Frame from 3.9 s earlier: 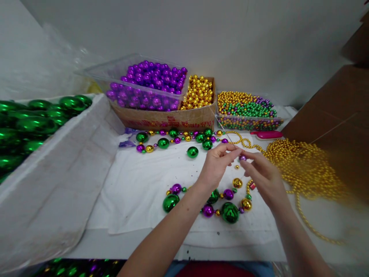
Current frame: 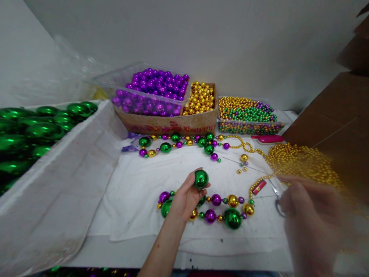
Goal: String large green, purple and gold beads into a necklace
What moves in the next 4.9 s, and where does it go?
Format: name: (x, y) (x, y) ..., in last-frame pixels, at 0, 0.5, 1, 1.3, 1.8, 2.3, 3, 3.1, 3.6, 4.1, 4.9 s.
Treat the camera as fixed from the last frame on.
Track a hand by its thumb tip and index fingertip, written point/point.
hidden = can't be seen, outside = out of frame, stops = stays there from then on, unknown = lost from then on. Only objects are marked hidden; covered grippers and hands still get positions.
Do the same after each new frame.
long thin beading needle: (251, 168) (239, 184) (232, 192) (232, 195) (228, 191) (217, 187) (214, 141) (217, 142) (217, 143) (263, 134) (267, 164)
large green bead: (201, 179) (208, 180) (205, 181) (205, 181) (210, 179) (210, 180) (232, 174) (234, 178) (244, 182) (250, 190) (247, 192)
left hand: (195, 175)/(201, 169) (202, 172)/(209, 170) (201, 174)/(207, 174) (201, 175)/(206, 175) (205, 173)/(209, 173) (205, 171)/(212, 174) (224, 150)/(229, 152) (228, 150)/(234, 153) (234, 151)/(237, 147) (254, 191)/(260, 191) (243, 173)/(245, 172)
right hand: (290, 184)/(292, 190) (277, 196)/(275, 197) (262, 208)/(259, 205) (256, 213)/(249, 212) (245, 206)/(241, 211) (223, 200)/(219, 205) (241, 166)/(236, 159) (240, 167)/(234, 161) (246, 161)/(242, 164) (290, 168)/(286, 170) (288, 178)/(282, 178)

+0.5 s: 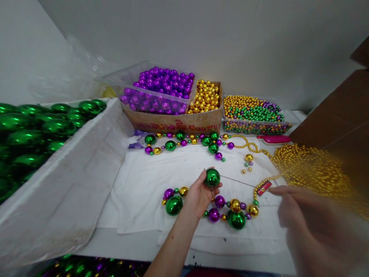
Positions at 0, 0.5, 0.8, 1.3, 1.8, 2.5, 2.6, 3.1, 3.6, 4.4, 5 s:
long thin beading needle: (245, 184) (238, 191) (238, 194) (234, 190) (223, 186) (220, 140) (223, 141) (222, 142) (270, 134) (273, 164) (258, 173)
large green bead: (212, 178) (210, 180) (210, 179) (214, 178) (214, 178) (237, 174) (239, 178) (250, 182) (255, 191) (252, 192) (252, 192)
small gold bead: (244, 171) (244, 171) (244, 171) (244, 171) (244, 171) (244, 171) (244, 171) (244, 171) (244, 171) (247, 168) (229, 169)
left hand: (207, 171)/(214, 169) (205, 173)/(211, 172) (206, 173)/(211, 174) (210, 172)/(213, 172) (209, 170)/(217, 172) (229, 149)/(235, 151) (234, 149)/(239, 152) (240, 151)/(243, 147) (259, 192)/(266, 192) (248, 173)/(250, 172) (227, 171)/(229, 166)
right hand: (285, 197)/(283, 198) (269, 209)/(266, 205) (263, 214)/(255, 212) (252, 206)/(247, 211) (228, 199)/(224, 204) (247, 166)/(241, 158) (246, 166)/(239, 161) (252, 161)/(248, 164) (298, 169)/(294, 171) (296, 179)/(289, 179) (282, 183)/(278, 178)

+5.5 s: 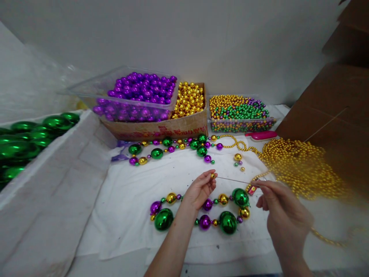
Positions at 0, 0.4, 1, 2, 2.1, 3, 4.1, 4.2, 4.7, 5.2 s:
long thin beading needle: (238, 181) (230, 183) (212, 154) (260, 154) (258, 156) (251, 158) (246, 164) (248, 165) (251, 167) (254, 171)
large green bead: (240, 198) (240, 198) (240, 198) (233, 191) (228, 189) (224, 187) (234, 198) stops
small gold bead: (213, 176) (215, 177) (230, 173) (247, 191) stops
left hand: (212, 177)/(213, 172) (213, 178)/(213, 172) (224, 165)/(225, 169) (239, 194)/(241, 188) (231, 191)/(234, 186) (229, 195)/(232, 178) (224, 173)/(227, 173) (230, 173)/(232, 174) (221, 175)/(222, 175) (229, 175)/(230, 176)
right hand: (263, 190)/(258, 185) (249, 195)/(242, 190) (234, 172)/(230, 166) (288, 160)/(289, 164) (283, 164)/(285, 168) (270, 165)/(271, 170) (279, 174)/(278, 180) (282, 175)/(282, 181) (285, 175)/(286, 179) (289, 178)/(290, 182)

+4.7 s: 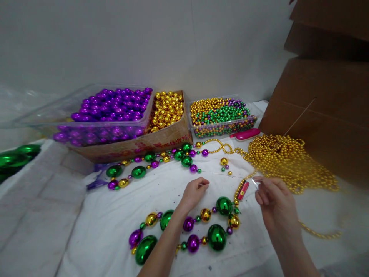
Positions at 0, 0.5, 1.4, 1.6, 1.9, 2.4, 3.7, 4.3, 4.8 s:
long thin beading needle: (232, 175) (235, 181) (234, 184) (235, 184) (225, 184) (197, 233) (175, 264) (174, 265) (173, 258)
medium purple bead: (193, 168) (193, 168) (195, 168) (191, 173) (181, 194) (181, 204) (181, 208) stops
left hand: (207, 185)/(210, 185) (215, 184)/(218, 184) (200, 171)/(200, 169) (192, 168)/(195, 169) (177, 191)/(183, 184) (175, 201)/(182, 203) (175, 207)/(178, 207) stops
right hand: (264, 180)/(267, 184) (268, 184)/(270, 187) (269, 184)/(269, 189) (272, 187)/(272, 189) (266, 187)/(270, 192) (239, 248)/(244, 253) outside outside outside

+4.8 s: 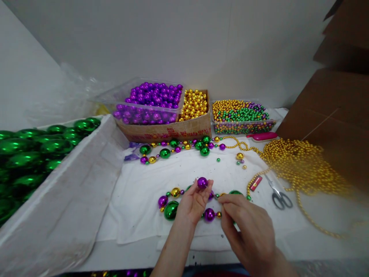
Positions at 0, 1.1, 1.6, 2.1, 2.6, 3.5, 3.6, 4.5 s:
long thin beading needle: (212, 193) (212, 193) (227, 186) (244, 183) (237, 182) (223, 148) (223, 146) (261, 154)
medium purple bead: (202, 183) (203, 183) (212, 177) (223, 174) (221, 176) (233, 173) (231, 171) (258, 189)
left hand: (198, 181)/(201, 181) (198, 180)/(203, 182) (206, 171)/(213, 176) (217, 168)/(225, 175) (216, 169)/(223, 176) (230, 150)/(233, 154) (231, 148)/(234, 152) (242, 167)/(246, 164)
right hand: (225, 213)/(218, 212) (225, 208)/(219, 213) (241, 202)/(235, 205) (255, 199)/(250, 202) (244, 195)/(240, 199) (236, 163)/(232, 161) (234, 164)/(233, 164) (278, 164)/(278, 164)

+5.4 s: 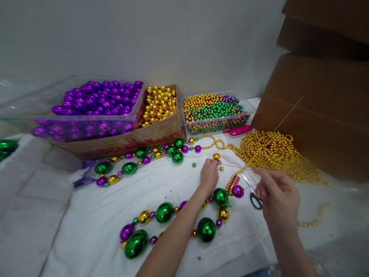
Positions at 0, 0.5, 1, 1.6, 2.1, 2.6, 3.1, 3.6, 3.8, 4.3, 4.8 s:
long thin beading needle: (235, 166) (232, 169) (216, 181) (209, 189) (193, 166) (202, 155) (218, 151) (230, 165) (224, 167) (210, 177) (195, 197)
medium purple bead: (238, 192) (238, 192) (238, 192) (238, 192) (229, 186) (222, 181) (229, 179) (236, 195) stops
small green bead: hidden (213, 163) (197, 175) (196, 179) (207, 167) (219, 171) (232, 174) (243, 192) stops
medium gold bead: (216, 157) (216, 157) (216, 157) (216, 157) (216, 157) (216, 157) (215, 157) (214, 157) (204, 170) (186, 186) (181, 193)
left hand: (216, 169)/(221, 165) (213, 165)/(215, 160) (192, 176)/(196, 173) (189, 183)/(189, 180) (199, 168)/(201, 168) (214, 159)/(218, 159) (215, 162)/(217, 159) (219, 160)/(218, 156) (209, 171)/(205, 165) (191, 191)/(184, 182) (186, 200)/(180, 187)
right hand: (265, 173)/(264, 175) (263, 176)/(262, 177) (248, 189)/(248, 185) (237, 198)/(237, 194) (211, 174)/(211, 176) (219, 168)/(218, 169) (236, 158)/(235, 160) (256, 173)/(256, 177) (253, 175)/(252, 178) (253, 186)/(252, 189) (232, 203)/(231, 204)

